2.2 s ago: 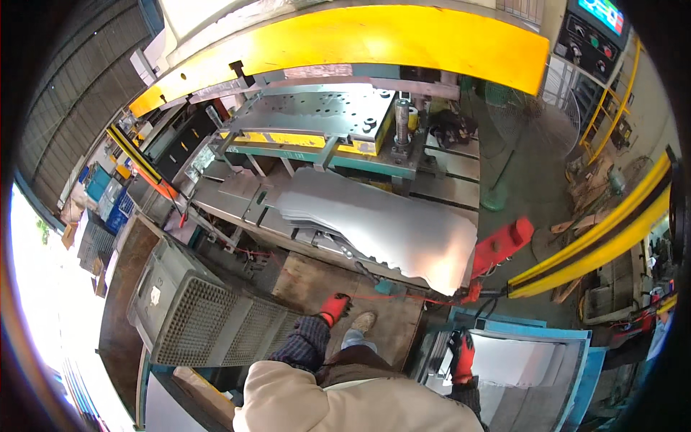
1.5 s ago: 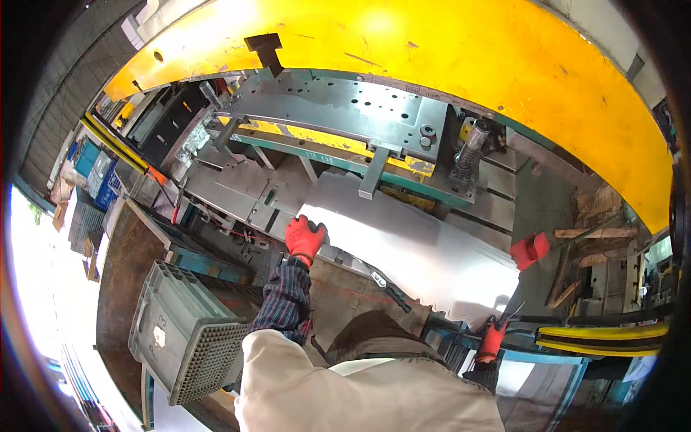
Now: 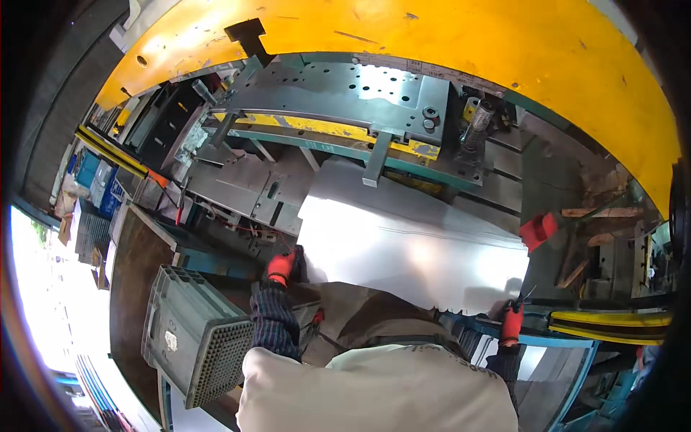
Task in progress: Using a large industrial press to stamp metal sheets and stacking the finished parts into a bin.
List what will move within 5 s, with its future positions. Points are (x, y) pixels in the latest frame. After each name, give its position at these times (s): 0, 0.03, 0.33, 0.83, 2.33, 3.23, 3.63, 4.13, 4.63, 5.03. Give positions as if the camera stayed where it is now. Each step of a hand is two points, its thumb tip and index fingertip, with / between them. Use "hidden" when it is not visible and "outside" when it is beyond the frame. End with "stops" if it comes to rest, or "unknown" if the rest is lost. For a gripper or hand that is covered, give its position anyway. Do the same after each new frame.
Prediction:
bunch of stamped metal sheets: (408, 262) (411, 262) (402, 263) (410, 265) (413, 273) (404, 304) (397, 279) (397, 307) (404, 299) (402, 297)
left hand: (298, 247)/(291, 252) (299, 245)/(290, 250) (288, 245)/(288, 245) (296, 263)/(295, 274) (300, 239)/(312, 240) (302, 248)/(311, 247) (293, 246)/(303, 245) (296, 258)/(296, 269) (303, 246)/(304, 257) (303, 248)/(303, 256)
right hand: (508, 307)/(515, 299) (510, 307)/(516, 300) (504, 300)/(509, 292) (503, 301)/(516, 296) (505, 299)/(508, 303) (490, 355)/(482, 361) (500, 313)/(496, 318) (499, 337)/(492, 343) (507, 328)/(499, 336) (509, 325)/(498, 335)

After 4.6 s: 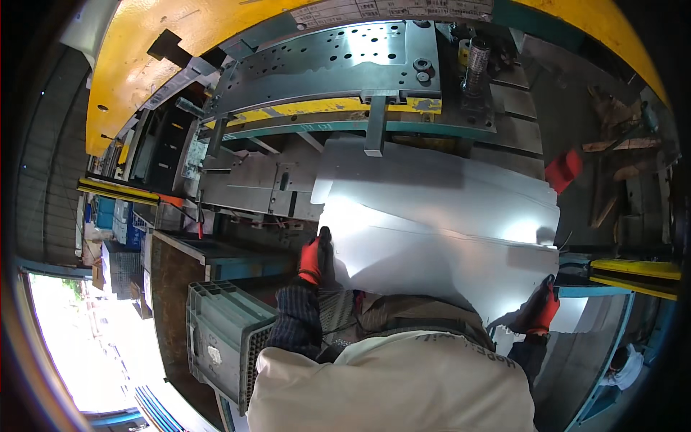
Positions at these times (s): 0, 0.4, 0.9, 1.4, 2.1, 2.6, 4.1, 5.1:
bunch of stamped metal sheets: (437, 266) (435, 264) (432, 272) (441, 256) (439, 272) (461, 301) (489, 373) (501, 381)
left hand: (325, 231)/(327, 242) (325, 233)/(327, 241) (321, 245)/(323, 258) (323, 229)/(332, 227) (318, 240)/(323, 248) unknown
right hand: (547, 282)/(540, 291) (549, 279)/(539, 290) (545, 285)/(537, 297) (543, 277)/(544, 282) (557, 302)/(554, 300) (517, 340)/(518, 339) (496, 397)/(491, 399) (530, 396)/(523, 399)

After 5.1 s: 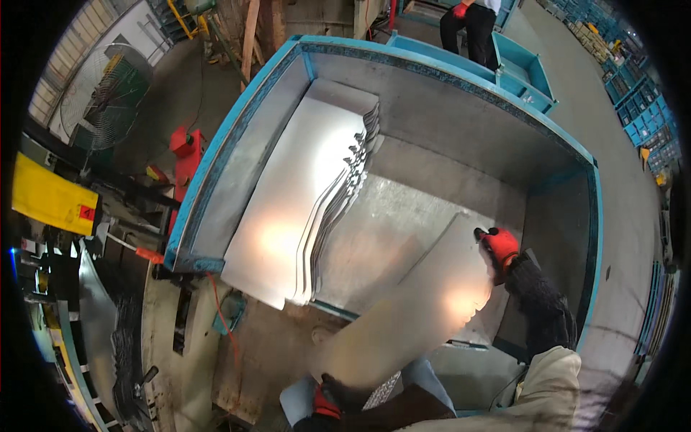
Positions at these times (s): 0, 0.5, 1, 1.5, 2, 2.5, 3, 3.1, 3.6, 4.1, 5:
bunch of stamped metal sheets: (410, 313) (386, 223) (371, 225) (366, 227) (370, 226) (374, 237) (377, 224) (375, 221) (375, 226) (375, 226) (385, 203)
left hand: (313, 376)/(327, 378) (332, 310)/(347, 314) (344, 307)/(329, 308) (354, 305)/(340, 301) (350, 300)/(332, 296) (363, 307)/(349, 305) (347, 307)/(338, 304) (342, 300)/(331, 299) (350, 326)/(350, 323) (342, 354)/(342, 348) (370, 209)/(346, 196)
right hand: (481, 233)/(488, 241) (434, 154)/(443, 140) (402, 228)/(417, 206) (377, 272)/(392, 256) (344, 258)/(338, 244) (357, 264)/(351, 246) (371, 285)/(394, 264) (366, 282)/(387, 262) (384, 306)/(390, 304) (418, 319)/(423, 320) (518, 103)/(522, 103)

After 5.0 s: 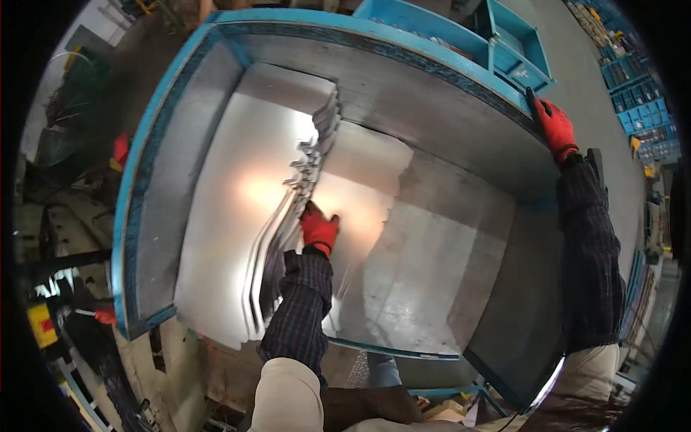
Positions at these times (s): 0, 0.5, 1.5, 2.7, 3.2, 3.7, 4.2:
bunch of stamped metal sheets: (351, 216) (364, 201) (363, 206) (323, 325) hidden hidden hidden
bunch of stamped metal sheets: (100, 372) (100, 372) (100, 372) (100, 372) (100, 372) (100, 372) (116, 377)
left hand: (335, 215)/(307, 200) (351, 193)/(324, 177) (390, 226)/(397, 201) outside/(261, 426) outside outside (131, 422)/(138, 423)
right hand: (533, 106)/(536, 103) (538, 108)/(541, 105) (543, 108)/(546, 106) (290, 375)/(300, 362) (146, 332)/(155, 338) (122, 312)/(117, 289) (144, 282)/(138, 267)

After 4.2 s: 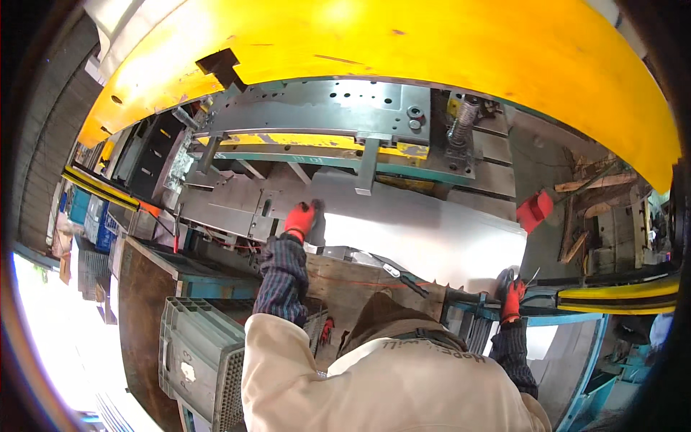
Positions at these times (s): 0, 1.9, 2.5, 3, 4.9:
bunch of stamped metal sheets: (416, 232) (409, 255) (418, 257) (419, 263) (475, 422)
left hand: (318, 208)/(304, 206) (321, 262)/(317, 255) (306, 255)/(301, 251) (306, 246)/(309, 246) (445, 323)/(438, 317)
right hand: (508, 285)/(513, 278) (512, 278)/(519, 279) (505, 282)/(518, 279) (506, 294)/(504, 298) outside

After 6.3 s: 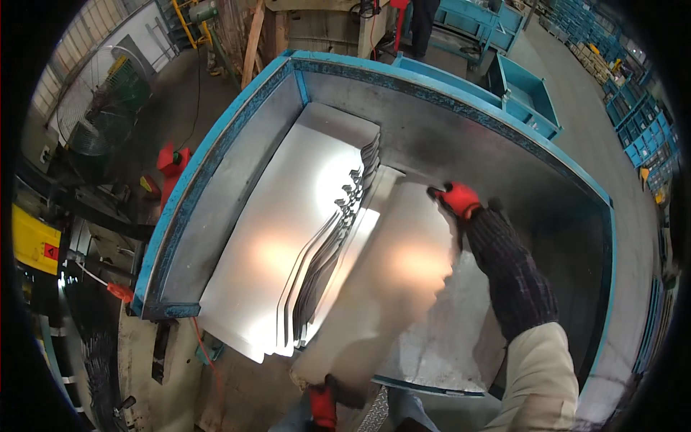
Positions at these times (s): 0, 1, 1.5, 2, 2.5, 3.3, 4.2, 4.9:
bunch of stamped metal sheets: (383, 281) (359, 281) (369, 272) (367, 344) (367, 344) hidden hidden hidden
bunch of stamped metal sheets: (86, 360) (86, 360) (86, 360) (86, 360) (86, 360) (86, 360) (100, 381) (109, 387)
left hand: (329, 380)/(305, 384) (341, 362)/(318, 362) (346, 353)/(321, 350) outside outside outside (111, 430)/outside outside
right hand: (430, 195)/(444, 190) (407, 260)/(428, 243) (393, 288)/(418, 267) (402, 378)/(402, 376) (295, 423)/(297, 413) (153, 324)/(162, 328) (145, 287)/(155, 269) (158, 281)/(168, 264)

